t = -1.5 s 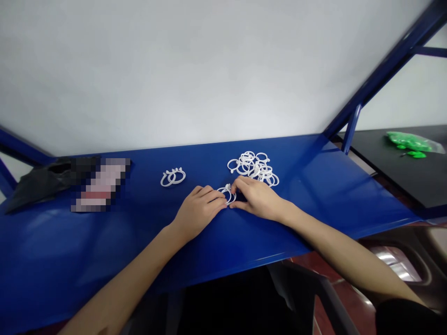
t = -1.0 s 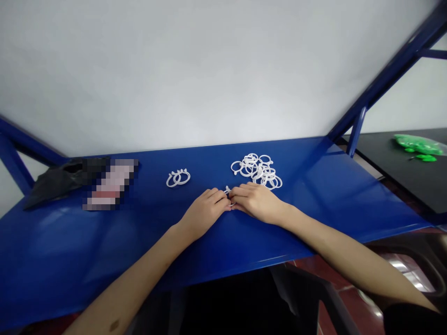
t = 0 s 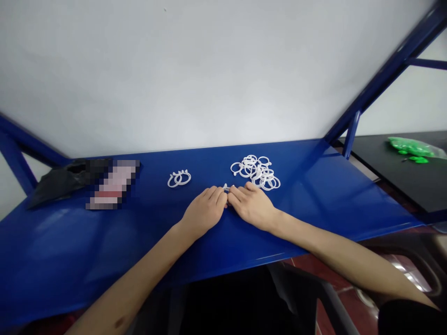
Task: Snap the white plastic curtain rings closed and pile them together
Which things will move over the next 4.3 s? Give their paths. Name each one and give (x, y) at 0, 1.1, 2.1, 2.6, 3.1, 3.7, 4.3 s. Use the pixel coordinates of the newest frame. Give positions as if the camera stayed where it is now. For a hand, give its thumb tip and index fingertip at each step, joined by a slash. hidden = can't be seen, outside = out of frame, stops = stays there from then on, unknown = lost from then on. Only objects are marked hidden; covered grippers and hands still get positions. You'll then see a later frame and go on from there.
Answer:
bunch of white curtain rings: (226, 193) (180, 174) stops
bunch of white curtain rings: hidden hidden (234, 167) (224, 189) (223, 189) (231, 186) (227, 188)
left hand: (226, 198)/(222, 205) (189, 179)/(182, 181) (204, 185)/(204, 181) (217, 189)/(215, 186) (216, 191)/(214, 199) (226, 200)/(231, 196) (223, 201)/(233, 197)
right hand: (230, 198)/(231, 201) (246, 176)/(251, 173) (238, 170)/(244, 174) (228, 193)/(228, 193) (225, 201)/(224, 197) (237, 187)/(234, 194) (234, 188)/(229, 191)

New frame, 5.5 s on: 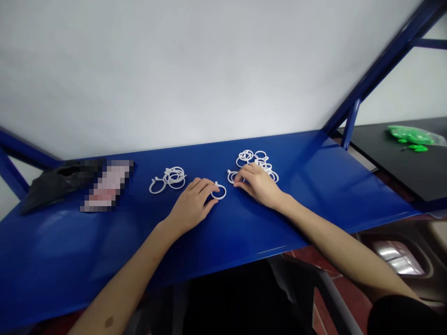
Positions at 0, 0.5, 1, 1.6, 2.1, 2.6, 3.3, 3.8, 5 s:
bunch of white curtain rings: (219, 192) (216, 190) (217, 190) (219, 191) (195, 178) (186, 177) stops
bunch of white curtain rings: hidden hidden hidden hidden hidden (258, 176) (248, 186) (249, 186) (236, 181)
left hand: (216, 197)/(219, 193) (216, 196)/(216, 196) (217, 197)/(215, 199) (218, 197)/(214, 201) (194, 185)/(197, 186) (194, 181)/(195, 180) (217, 196)/(227, 183) (223, 189)/(231, 177) (228, 192)/(228, 191)
right hand: (235, 183)/(237, 184) (214, 199)/(219, 196) (220, 200)/(222, 198) (223, 197)/(227, 200) (240, 174)/(237, 164) (256, 179)/(256, 178) (243, 183)/(244, 184) (246, 188)/(251, 188) (239, 186)/(238, 189)

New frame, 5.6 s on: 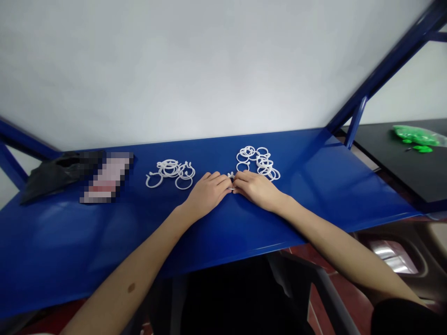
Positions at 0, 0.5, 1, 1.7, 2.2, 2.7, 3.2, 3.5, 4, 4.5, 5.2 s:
white curtain ring: (232, 181) (229, 178) (184, 167) hidden hidden hidden hidden hidden hidden hidden hidden
bunch of white curtain rings: (233, 180) (230, 177) (185, 167) hidden hidden hidden hidden hidden hidden hidden hidden
bunch of white curtain rings: (247, 153) (247, 153) (247, 153) (247, 148) (243, 155) (234, 160) (214, 186) (216, 192) (214, 187) (216, 185) (221, 187)
left hand: (231, 188)/(228, 189) (228, 182)/(224, 188) (188, 177)/(188, 176) (192, 169)/(186, 177) (198, 173)/(195, 179) (207, 179)/(203, 185) (209, 177)/(219, 172) (212, 186)/(219, 181) (210, 180)/(210, 181) (216, 179)/(218, 174) (218, 196)/(217, 206)
right hand: (232, 189)/(235, 189) (232, 183)/(234, 186) (244, 170)/(245, 163) (251, 151)/(248, 153) (242, 163)/(246, 161) (234, 167)/(237, 169) (224, 193)/(220, 196) (226, 196)/(221, 198) (221, 199)/(216, 194) (218, 196)/(223, 194) (221, 199)/(227, 197)

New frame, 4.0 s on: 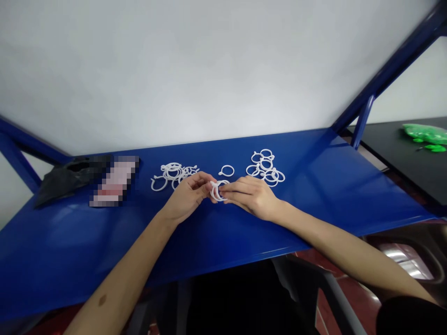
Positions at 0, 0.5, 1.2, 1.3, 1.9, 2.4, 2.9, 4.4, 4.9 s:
bunch of white curtain rings: (219, 191) (221, 189) (225, 190) (225, 190) (222, 187) (182, 170) hidden hidden hidden
white curtain ring: (227, 170) (227, 170) (227, 170) (227, 170) (227, 170) (227, 170) (227, 170) (228, 189) (227, 189)
bunch of white curtain rings: hidden hidden (256, 172) (256, 172) (256, 172) (256, 172) (249, 180) (235, 184) (230, 187)
left hand: (214, 184)/(215, 184) (220, 182)/(222, 177) (222, 199)/(221, 209) (222, 200)/(222, 209) (225, 193)/(220, 202) (188, 176)/(185, 177) (222, 189)/(224, 184) (225, 195)/(224, 189) (226, 194)/(223, 188)
right hand: (225, 202)/(220, 197) (223, 199)/(227, 197) (225, 203)/(231, 200) (227, 204)/(231, 199) (227, 193)/(229, 196) (258, 184)/(254, 174) (247, 190)/(252, 184) (240, 190)/(240, 191) (235, 193)/(232, 194)

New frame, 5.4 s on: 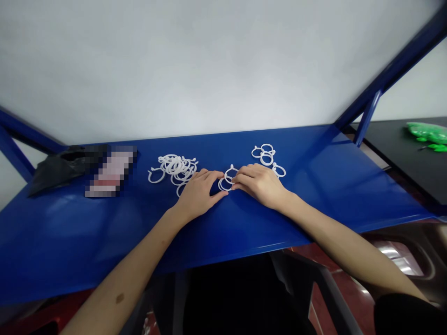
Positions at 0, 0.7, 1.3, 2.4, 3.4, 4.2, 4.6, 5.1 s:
white curtain ring: (225, 184) (226, 182) (226, 180) (187, 164) hidden hidden hidden hidden
bunch of white curtain rings: (230, 177) (227, 181) (227, 179) (188, 164) (191, 160) stops
bunch of white curtain rings: (278, 171) (278, 171) (278, 171) (272, 174) (282, 169) (270, 176) (240, 175) (224, 177)
left hand: (225, 190)/(223, 178) (228, 187)/(227, 172) (227, 186)/(225, 188) (188, 163)/(184, 164) (204, 175)/(193, 156) (210, 174)/(208, 165) (215, 176)/(217, 167) (219, 176)/(222, 167)
right hand: (231, 185)/(234, 183) (227, 191)/(230, 188) (231, 186)/(233, 188) (261, 169)/(259, 168) (280, 163)/(285, 167) (268, 172)/(272, 176) (239, 181)/(241, 181) (223, 188)/(223, 183)

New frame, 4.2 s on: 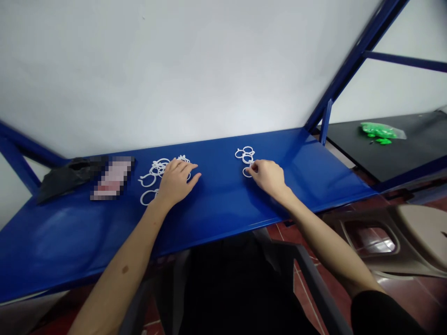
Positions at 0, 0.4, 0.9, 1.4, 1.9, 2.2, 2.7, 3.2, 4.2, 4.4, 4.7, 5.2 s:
bunch of white curtain rings: (249, 171) (224, 172) (210, 174) (207, 183) (214, 180) (215, 180) (213, 178) (178, 158) (183, 162) stops
white curtain ring: (240, 154) (240, 154) (240, 154) (240, 154) (240, 154) (240, 154) (240, 154) (240, 154) (240, 154) (235, 157) (221, 171) (208, 176)
pair of white curtain rings: (247, 158) (247, 158) (247, 158) (247, 158) (247, 158) (247, 158) (247, 158) (247, 158) (246, 158) (241, 161) (229, 169) (220, 175)
left hand: (199, 174)/(198, 167) (203, 174)/(205, 167) (206, 173)/(209, 166) (206, 177)/(206, 176) (204, 177)/(208, 169) (214, 186)/(213, 188) (211, 182)/(212, 186) (182, 166)/(184, 166) (178, 166)/(171, 177) (185, 167)/(177, 179) (195, 172)/(188, 181) (210, 183)/(210, 183)
right hand: (248, 169)/(252, 172) (224, 177)/(227, 178) (210, 183)/(211, 181) (212, 194)/(205, 188) (215, 188)/(217, 188) (217, 187)/(221, 188) (215, 182)/(220, 187) (222, 165)/(218, 157) (246, 161)/(247, 162) (243, 164)/(241, 164) (231, 174)/(232, 174) (222, 179)/(221, 181)

